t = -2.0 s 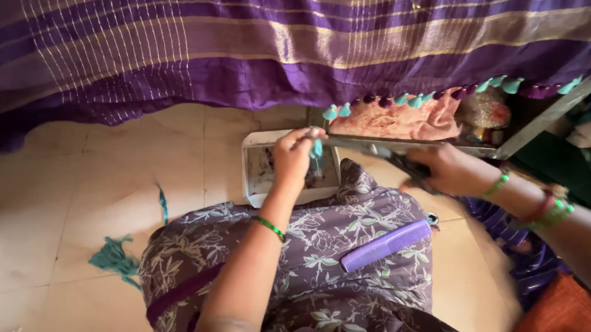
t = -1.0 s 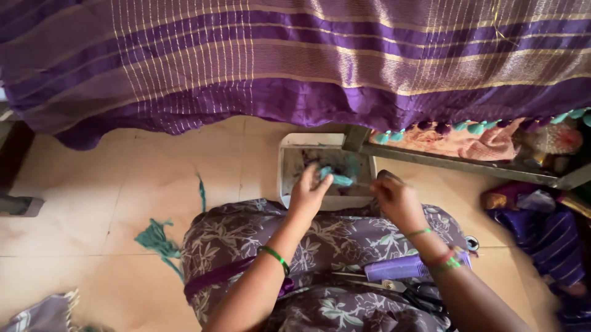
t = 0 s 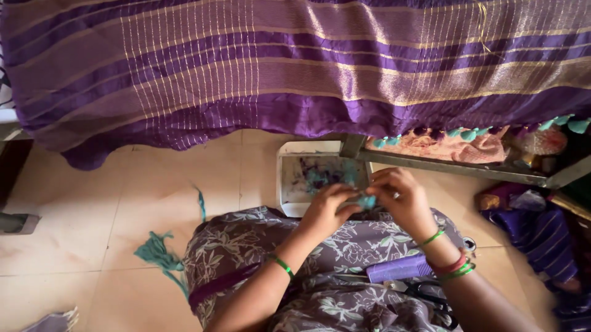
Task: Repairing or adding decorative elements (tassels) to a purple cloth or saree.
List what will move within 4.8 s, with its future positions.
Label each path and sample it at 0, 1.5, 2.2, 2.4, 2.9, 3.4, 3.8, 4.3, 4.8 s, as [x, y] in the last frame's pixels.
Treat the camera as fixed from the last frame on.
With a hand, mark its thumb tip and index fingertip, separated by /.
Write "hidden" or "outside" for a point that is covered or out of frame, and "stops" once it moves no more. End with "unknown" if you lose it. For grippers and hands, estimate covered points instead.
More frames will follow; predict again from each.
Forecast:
purple comb: [406, 268] hidden [466, 245] [498, 233] [484, 243] [521, 248] [383, 279] stops
turquoise thread tassel: [367, 201] [483, 207] [435, 227] [438, 231] [438, 229] [409, 217] [376, 178] [363, 175] [379, 185]
metal needle: hidden [497, 187] hidden hidden hidden hidden [360, 161] [350, 162] [363, 163]
left hand: [360, 208]/[358, 194] [487, 198]/[482, 194] [427, 236]/[428, 234] [426, 235]/[428, 233] [426, 235]/[427, 234] [404, 202]/[404, 205] [368, 175]/[366, 173] [357, 176]/[356, 174] [384, 193]/[383, 191]
right hand: [375, 189]/[376, 185] [415, 274]/[412, 263] [464, 243]/[463, 241] [487, 235]/[491, 242] [460, 241]/[463, 239] [507, 252]/[507, 245] [451, 246]/[450, 238] [498, 275]/[511, 260] [443, 216]/[439, 204]

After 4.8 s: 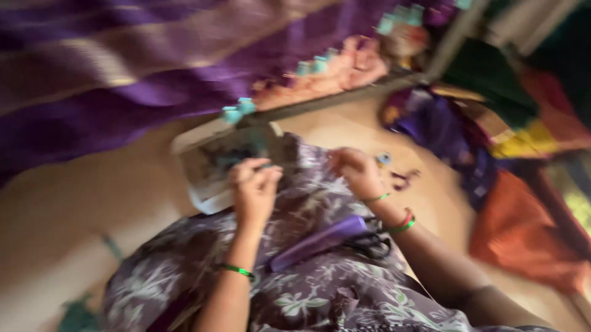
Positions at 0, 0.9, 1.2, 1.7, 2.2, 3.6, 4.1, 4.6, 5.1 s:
turquoise thread tassel: [268, 167] [257, 185] [256, 188] [237, 167] [240, 177] [236, 206] [236, 199] [238, 193] [241, 186]
purple saree with gold stripes: [166, 65] [166, 65] [166, 65] [154, 76] [154, 83] [153, 84] [148, 85] [151, 84] [151, 81]
metal needle: [242, 152] [264, 144] hidden hidden hidden [230, 169] [232, 167] [228, 156] [244, 136]
left hand: [276, 173]/[275, 171] [247, 197]/[246, 202] [212, 150]/[198, 134] [217, 137]/[214, 147] [223, 163]/[201, 161] [210, 153]/[229, 159] [210, 157]/[227, 159] [216, 155]/[243, 157] [236, 151]/[251, 159]
right hand: [341, 167]/[334, 157] [262, 160]/[261, 159] [250, 171]/[248, 165] [240, 142]/[240, 142] [250, 158]/[249, 158] [241, 188]/[233, 184] [243, 183]/[238, 177] [236, 179]/[234, 171] [237, 145]/[233, 136]

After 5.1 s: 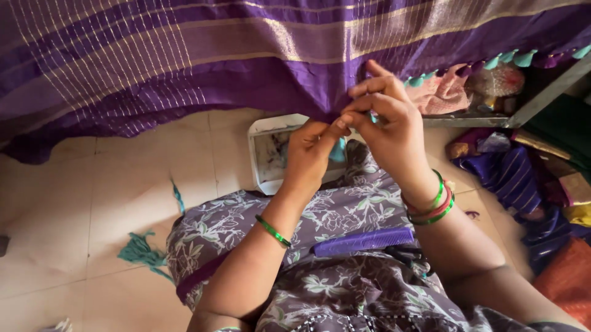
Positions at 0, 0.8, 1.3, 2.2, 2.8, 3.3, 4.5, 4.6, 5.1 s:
turquoise thread tassel: [338, 150] [337, 121] [339, 137] [325, 141] [316, 143] [332, 132] [331, 133] [331, 132] [321, 138]
metal needle: [350, 111] [381, 88] hidden hidden hidden [336, 141] hidden hidden hidden
left hand: [340, 122]/[347, 133] [328, 109]/[338, 119] [329, 133]/[335, 129] [321, 128]/[320, 118] [331, 132]/[324, 124] [333, 113]/[332, 129] [328, 130]/[338, 130] [329, 130]/[336, 133] [338, 122]/[332, 122]
right hand: [352, 113]/[355, 103] [373, 84]/[372, 88] [368, 156]/[374, 150] [339, 122]/[329, 131] [341, 118]/[332, 122] [345, 144]/[330, 148] [339, 141]/[328, 139] [341, 122]/[329, 129] [339, 131]/[331, 124]

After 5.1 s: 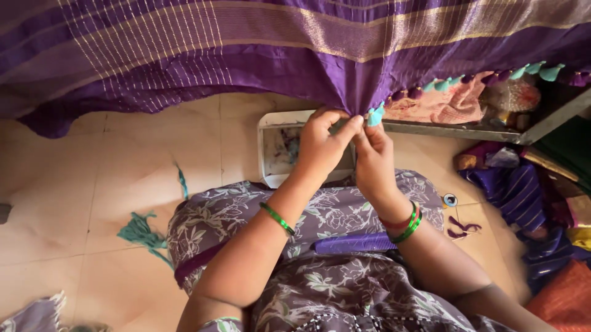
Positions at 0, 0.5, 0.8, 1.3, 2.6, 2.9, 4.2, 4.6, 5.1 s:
turquoise thread tassel: [338, 133] [328, 138] hidden hidden [358, 130] [351, 126] [350, 129] [343, 133] [342, 138]
thin gold thread: hidden hidden hidden hidden [372, 83] [313, 136] [349, 146] [357, 127] [349, 121]
left hand: [357, 118]/[351, 118] [343, 127]/[339, 123] [353, 119]/[352, 116] [355, 121]/[358, 121] [354, 119]/[361, 120] [343, 116]/[350, 116] [343, 117]/[351, 119] [338, 120]/[346, 122] [344, 127]/[347, 130]
right hand: [356, 127]/[349, 120] [356, 116]/[348, 116] [358, 125]/[349, 117] [417, 108]/[412, 118] [368, 156]/[368, 152] [480, 135]/[471, 138] [352, 157]/[352, 149] [378, 128]/[374, 125] [369, 119]/[357, 115]

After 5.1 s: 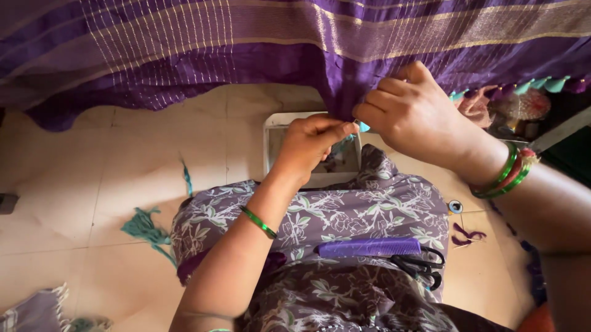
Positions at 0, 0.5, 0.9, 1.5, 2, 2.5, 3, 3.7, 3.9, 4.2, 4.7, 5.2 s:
turquoise thread tassel: [348, 138] [348, 132] [347, 127] [347, 120] [342, 117] [334, 117] [329, 125] [346, 114] [346, 116] [342, 116] [347, 122] [351, 118]
purple saree with gold stripes: [319, 39] [316, 43] [316, 49] [321, 42] [321, 43] [319, 44] [315, 50] [315, 47] [316, 48] [316, 45] [319, 43] [312, 49]
left hand: [351, 127]/[353, 131] [347, 131]/[351, 134] [337, 125]/[335, 120] [345, 124]/[346, 119] [343, 122]/[337, 117] [342, 118]/[344, 114] [341, 123]/[341, 117] [347, 118]/[346, 113] [349, 120]/[345, 113] [345, 120]/[342, 115] [351, 129]/[346, 129] [349, 125]/[341, 123]
right hand: [377, 120]/[364, 115] [351, 126]/[345, 121] [344, 105]/[343, 101] [365, 127]/[361, 117] [342, 110]/[337, 106] [349, 119]/[351, 106] [355, 126]/[345, 123] [357, 114]/[361, 112] [360, 113]/[358, 112] [370, 122]/[366, 117] [361, 113]/[358, 113] [357, 114]/[356, 114]

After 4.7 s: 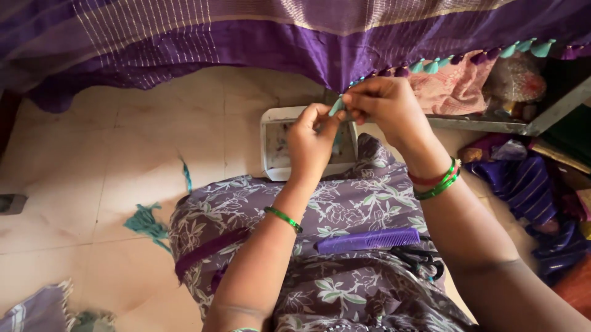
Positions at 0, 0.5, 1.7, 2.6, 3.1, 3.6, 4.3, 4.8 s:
purple saree with gold stripes: [303, 30] [296, 36] stops
left hand: [340, 114]/[335, 114] [337, 110]/[330, 109] [328, 102]/[324, 97] [342, 106]/[339, 102] [339, 103]/[340, 103] [338, 107]/[336, 102] [345, 118]/[342, 111] [324, 101]/[337, 77]
right hand: [349, 98]/[346, 98] [345, 98]/[344, 100] [342, 100]/[344, 101] [353, 109]/[353, 101] [354, 101]/[344, 75] [349, 100]/[343, 93] [350, 97]/[354, 95] [352, 103]/[348, 102]

